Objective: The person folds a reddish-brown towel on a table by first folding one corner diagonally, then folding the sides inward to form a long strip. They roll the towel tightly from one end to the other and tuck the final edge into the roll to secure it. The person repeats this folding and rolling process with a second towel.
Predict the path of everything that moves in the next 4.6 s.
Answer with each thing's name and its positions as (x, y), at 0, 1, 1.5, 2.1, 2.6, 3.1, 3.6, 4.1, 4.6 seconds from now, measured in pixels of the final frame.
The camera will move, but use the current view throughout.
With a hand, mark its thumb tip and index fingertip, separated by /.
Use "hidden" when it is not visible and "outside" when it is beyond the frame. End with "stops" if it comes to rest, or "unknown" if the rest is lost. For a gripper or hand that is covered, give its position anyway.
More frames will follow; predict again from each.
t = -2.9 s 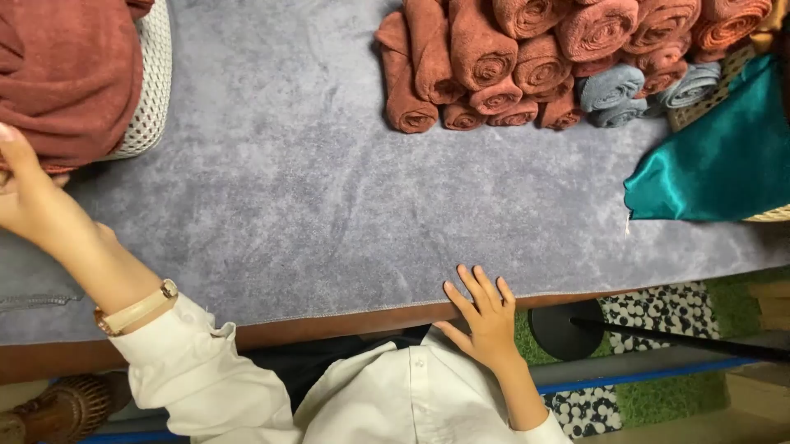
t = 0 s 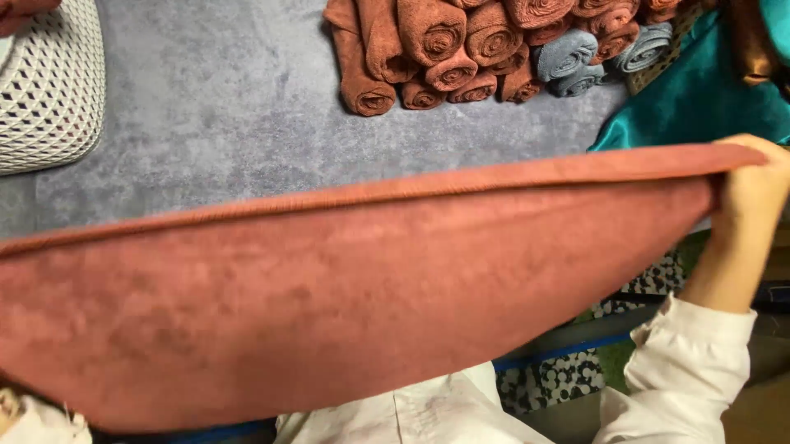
reddish-brown towel: (358, 290) (364, 226) (359, 226) (364, 226) (365, 223) (364, 241) (361, 218) (403, 208) (398, 211)
right hand: (712, 167)/(691, 151) (578, 104)/(579, 91) (597, 93)/(601, 101) (657, 220)/(660, 227) (602, 258)/(601, 256) (611, 270)/(610, 280) (377, 317)/(380, 251) (302, 196)/(297, 192) (355, 134)/(357, 141)

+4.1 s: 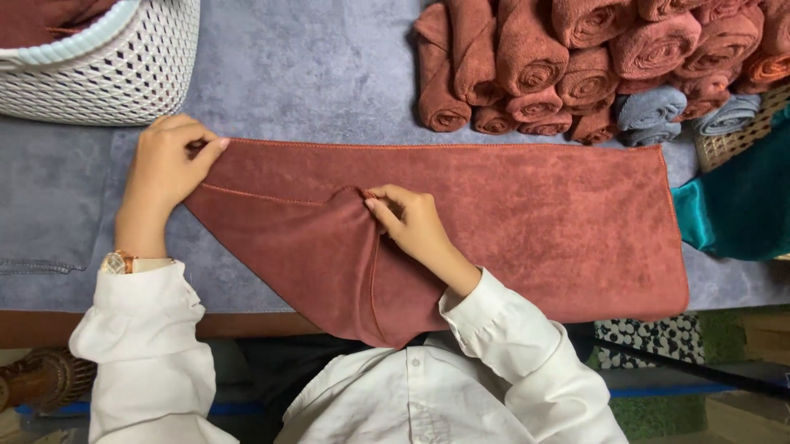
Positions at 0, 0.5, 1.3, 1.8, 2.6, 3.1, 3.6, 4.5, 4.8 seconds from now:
reddish-brown towel: (451, 228) (445, 230) (436, 229) (426, 236) (425, 237) (432, 241) (431, 239) (428, 237) (427, 234)
left hand: (225, 142)/(221, 149) (180, 147)/(186, 140) (174, 139)/(166, 131) (169, 132)/(160, 132) (176, 139)/(163, 130) (429, 205)/(432, 155) (419, 157)/(431, 154) (428, 156)/(410, 161) (421, 165)/(418, 159)
right hand: (369, 203)/(364, 198) (429, 151)/(428, 157) (430, 320)/(433, 313) (428, 358)/(433, 343) (442, 363)/(455, 376) (438, 367)/(453, 377) (434, 364)/(441, 367) (433, 351)/(441, 357) (436, 350)/(439, 350)

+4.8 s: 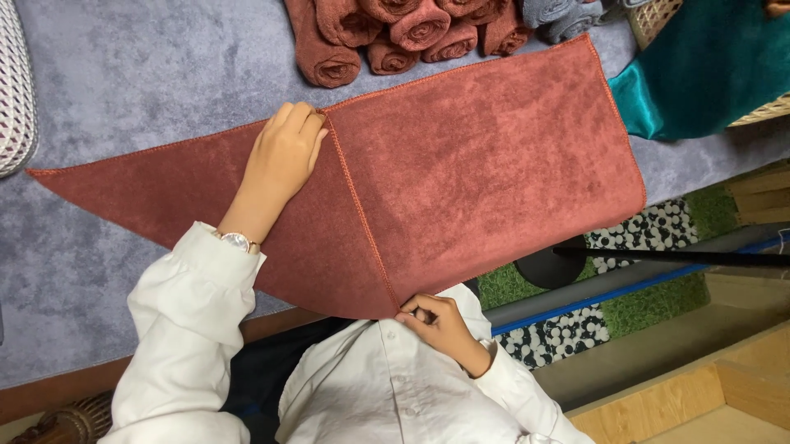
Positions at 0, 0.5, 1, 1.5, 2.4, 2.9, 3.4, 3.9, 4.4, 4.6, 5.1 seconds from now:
reddish-brown towel: (368, 200) (366, 202) (369, 204) (374, 196) (356, 170) (355, 169) (354, 170) (353, 171) (355, 179) (369, 233) (357, 218)
left hand: (323, 131)/(319, 125) (384, 328)/(398, 315) (401, 328)/(404, 323) (402, 301)/(401, 289) (314, 123)/(310, 122) (368, 170)/(357, 122) (355, 203)/(345, 150) (254, 253)/(268, 245) (200, 267)/(209, 255) (99, 305)/(124, 294) (176, 187)/(172, 209)
right hand: (400, 316)/(403, 315) (578, 248)/(577, 238) (620, 243)/(637, 229) (682, 118)/(679, 111) (590, 39)/(585, 33) (524, 100)/(534, 61) (519, 130)/(527, 82) (565, 163)/(553, 155) (648, 120)/(640, 115) (717, 123)/(708, 120) (571, 99)/(588, 114)

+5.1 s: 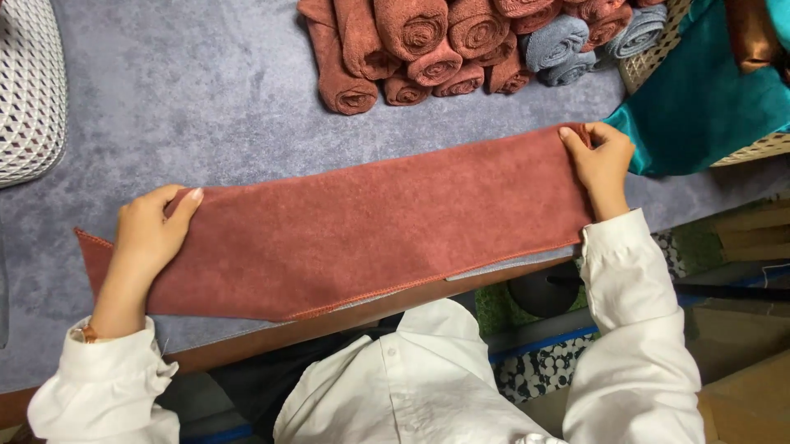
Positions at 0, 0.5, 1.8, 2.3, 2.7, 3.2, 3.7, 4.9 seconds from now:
reddish-brown towel: (364, 232) (364, 226) (351, 228) (317, 222) (326, 205) (324, 205) (327, 201) (310, 202)
left hand: (194, 195)/(187, 215) (94, 271)/(100, 278) (232, 238)/(228, 223) (547, 133)/(558, 117) (533, 135)/(551, 129) (530, 130)/(532, 132) (534, 126)/(525, 138) (510, 135)/(510, 134)
right hand: (567, 130)/(583, 144) (590, 207)/(593, 205) (548, 217)/(549, 206) (544, 229)/(543, 211) (549, 219)/(576, 209) (558, 222)/(565, 213) (559, 225)/(553, 217) (544, 241)/(541, 236)

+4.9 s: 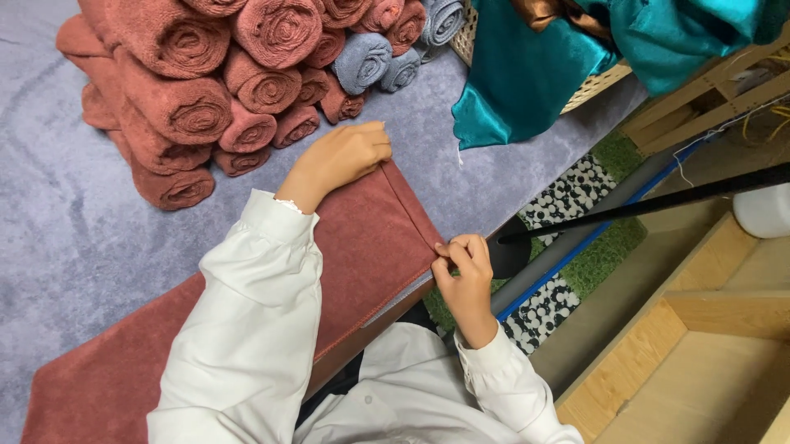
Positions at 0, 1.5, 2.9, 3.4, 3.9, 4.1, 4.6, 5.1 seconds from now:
reddish-brown towel: (185, 321) (163, 348) (162, 350) (133, 356) (125, 365) (121, 368) (109, 373) (112, 373)
left hand: (375, 158)/(374, 158) (378, 163)/(378, 156) (361, 174)/(367, 164) (351, 190)/(344, 185) (349, 192)/(345, 191) (348, 196)/(348, 193) (337, 205)/(335, 199) (335, 194)/(332, 189)
right hand: (445, 250)/(438, 249) (441, 269)/(422, 264) (426, 262)/(414, 251) (404, 267)/(403, 254) (401, 266)/(408, 243) (397, 268)/(400, 248) (388, 286)/(371, 267) (372, 294)/(362, 274)

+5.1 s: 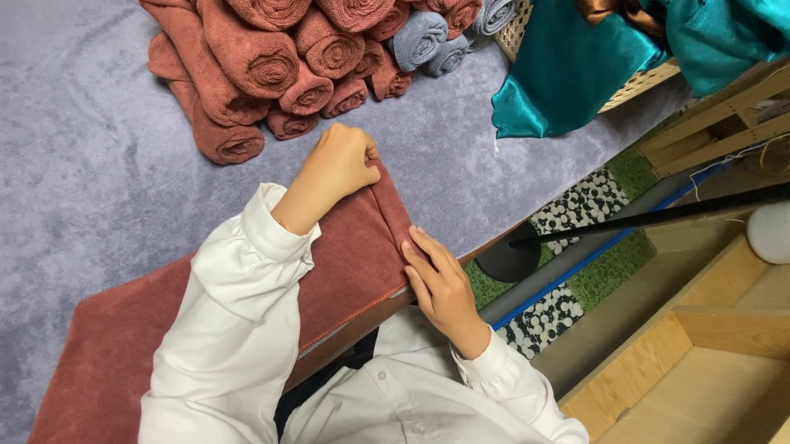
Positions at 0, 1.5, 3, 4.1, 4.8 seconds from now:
reddish-brown towel: (163, 311) (160, 316) (174, 361) (259, 292) (253, 299)
left hand: (376, 170)/(372, 166) (345, 235)/(353, 235) (344, 321)/(341, 320) (415, 273)/(416, 273) (359, 305)/(357, 309)
right hand: (408, 265)/(402, 244) (409, 241)/(386, 231) (311, 247)/(269, 256) (386, 215)/(369, 220) (404, 277)/(345, 229)

